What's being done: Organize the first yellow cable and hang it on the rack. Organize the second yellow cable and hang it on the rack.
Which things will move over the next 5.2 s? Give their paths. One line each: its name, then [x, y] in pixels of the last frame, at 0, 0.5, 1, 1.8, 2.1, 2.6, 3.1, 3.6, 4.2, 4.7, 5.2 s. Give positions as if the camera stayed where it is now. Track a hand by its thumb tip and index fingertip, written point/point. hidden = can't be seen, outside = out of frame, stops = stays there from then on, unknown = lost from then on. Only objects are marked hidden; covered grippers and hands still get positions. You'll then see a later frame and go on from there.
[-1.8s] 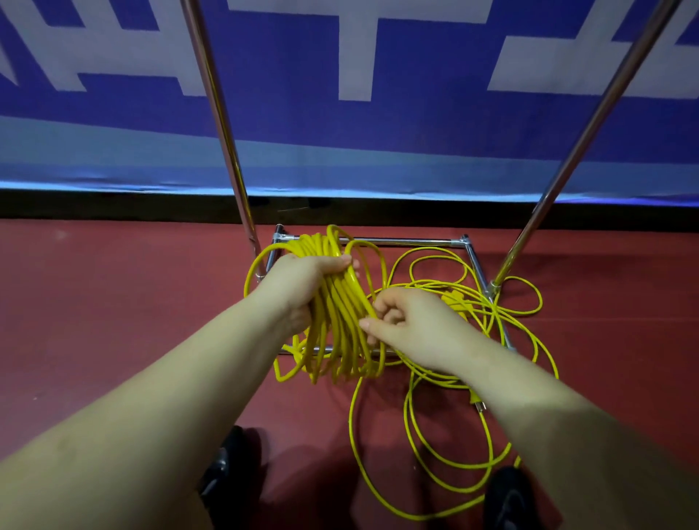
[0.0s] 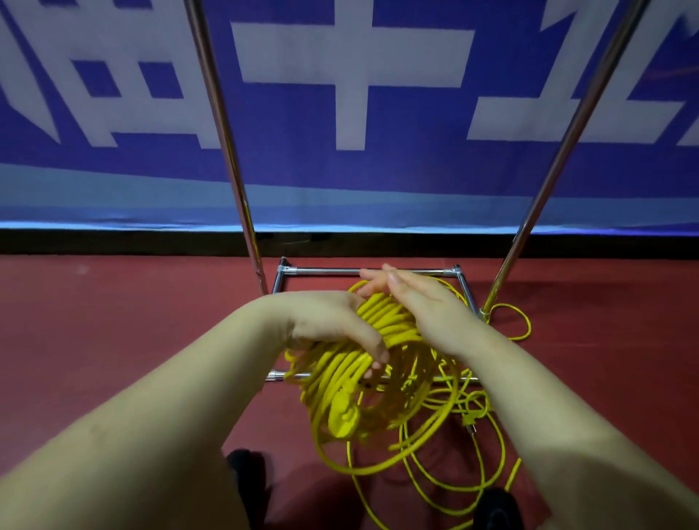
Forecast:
yellow extension cable: [374, 372] [399, 293] [462, 100] outside outside outside outside outside outside stops

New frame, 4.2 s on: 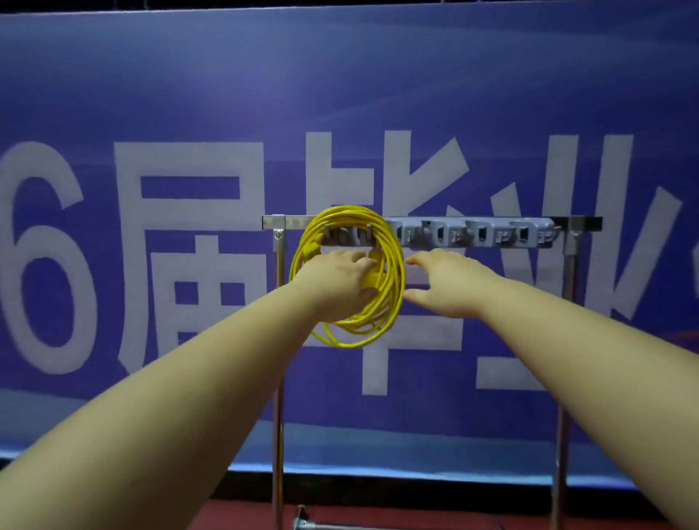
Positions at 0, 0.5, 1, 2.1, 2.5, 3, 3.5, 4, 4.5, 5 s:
left hand: [381, 285]/[378, 253] [465, 467]/[460, 409] outside outside outside outside outside outside outside outside
right hand: [399, 289]/[404, 255] [494, 473]/[491, 416] outside outside outside outside outside outside outside outside

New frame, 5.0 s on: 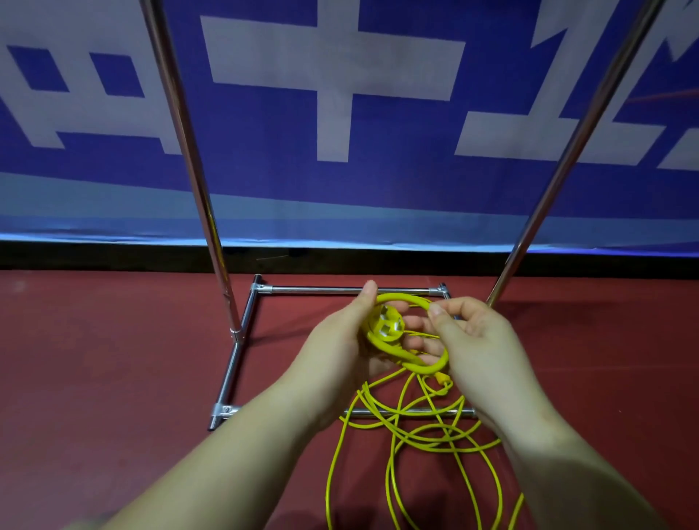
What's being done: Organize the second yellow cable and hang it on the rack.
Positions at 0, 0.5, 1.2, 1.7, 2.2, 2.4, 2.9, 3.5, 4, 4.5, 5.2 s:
yellow extension cable: [415, 393] [418, 388] [418, 392] [415, 401] [416, 417] [411, 416] [410, 411] [405, 422] [412, 435] [416, 448] [419, 455]
left hand: [385, 289]/[414, 309] [380, 279]/[395, 322] [397, 342]/[385, 306] [341, 302]/[350, 288] [374, 328]/[373, 347] [350, 309]/[345, 325] [265, 292]/[266, 312] [334, 304]/[341, 324] [351, 346]/[311, 355] [303, 348]/[270, 360] [275, 344]/[246, 370]
right hand: [427, 305]/[421, 309] [429, 295]/[423, 296] [452, 287]/[446, 289] [411, 329]/[420, 343] [389, 330]/[404, 356] [392, 340]/[400, 373] [416, 359]/[406, 373] [375, 338]/[361, 325] [361, 349]/[373, 390] [368, 375]/[412, 408] [413, 361]/[453, 411]

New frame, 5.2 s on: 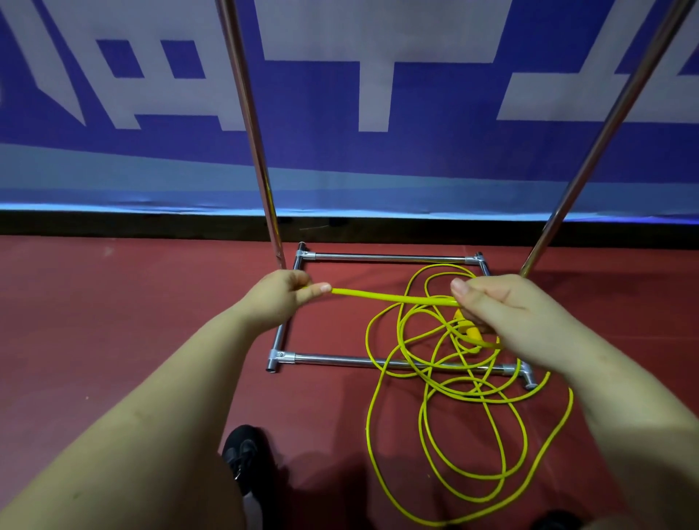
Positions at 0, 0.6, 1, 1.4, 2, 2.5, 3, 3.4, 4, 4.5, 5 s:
yellow extension cable: [450, 372] [449, 369] [446, 359] [441, 368] [436, 361] [425, 355] [437, 355] [432, 354] [440, 343] [435, 341] [433, 342]
left hand: [331, 285]/[308, 305] [422, 273]/[416, 291] [323, 217]/[332, 236] [351, 239]/[360, 243] [395, 271]/[403, 274] [335, 212]/[351, 203] [421, 318]/[426, 333] [366, 240]/[380, 239] [437, 297]/[446, 302] [411, 251]/[422, 258] [408, 260]/[422, 259]
right hand: [448, 283]/[479, 323] [426, 271]/[439, 310] [441, 326]/[452, 336] [428, 288]/[413, 278] [417, 267]/[398, 283] [406, 317]/[404, 312] [425, 262]/[422, 255] [398, 332]/[395, 333] [462, 244]/[454, 244] [433, 277]/[429, 272] [425, 276]/[423, 274]

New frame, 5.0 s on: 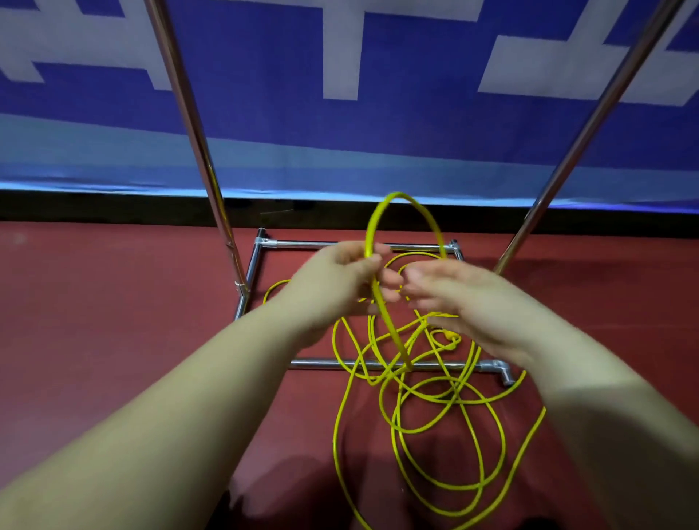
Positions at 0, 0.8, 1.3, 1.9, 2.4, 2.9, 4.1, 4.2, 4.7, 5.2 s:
yellow extension cable: [413, 361] [406, 362] [402, 365] [403, 369] [407, 378] [401, 380] [410, 376] [405, 375] [399, 377] [401, 379]
left hand: [382, 254]/[399, 251] [397, 295]/[408, 298] [375, 245]/[391, 244] [363, 233]/[385, 230] [410, 316]/[427, 318] [357, 229]/[373, 228] [395, 283]/[411, 285] [412, 326]/[423, 318] [346, 224]/[355, 220] [417, 324]/[424, 331]
right hand: [403, 274]/[400, 271] [425, 239]/[420, 234] [403, 279]/[398, 269] [379, 344]/[378, 326] [450, 239]/[453, 240] [367, 354]/[365, 349] [411, 277]/[402, 262] [430, 253]/[425, 237] [378, 329]/[374, 309] [441, 250]/[438, 250]

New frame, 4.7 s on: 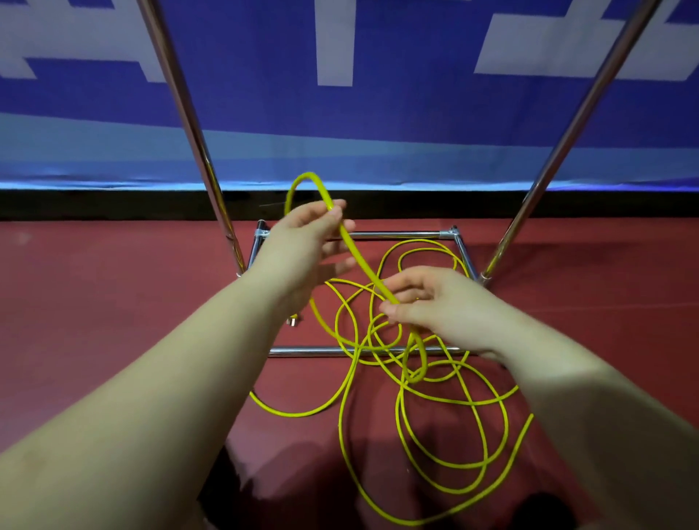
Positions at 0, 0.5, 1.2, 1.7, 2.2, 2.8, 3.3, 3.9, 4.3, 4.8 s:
left hand: [343, 207]/[351, 203] [415, 303]/[423, 310] [328, 201]/[342, 213] [374, 287]/[391, 299] [352, 225]/[358, 224] [400, 285]/[416, 274] [361, 231]/[369, 214] [383, 252]/[399, 247] [376, 244]/[379, 228] [356, 225]/[370, 219]
right hand: [377, 310]/[373, 290] [438, 230]/[434, 229] [363, 306]/[360, 296] [448, 212]/[444, 209] [359, 319]/[350, 320] [441, 218]/[435, 221] [391, 293]/[384, 284] [407, 262]/[403, 257] [405, 276]/[396, 269] [385, 303]/[379, 288]

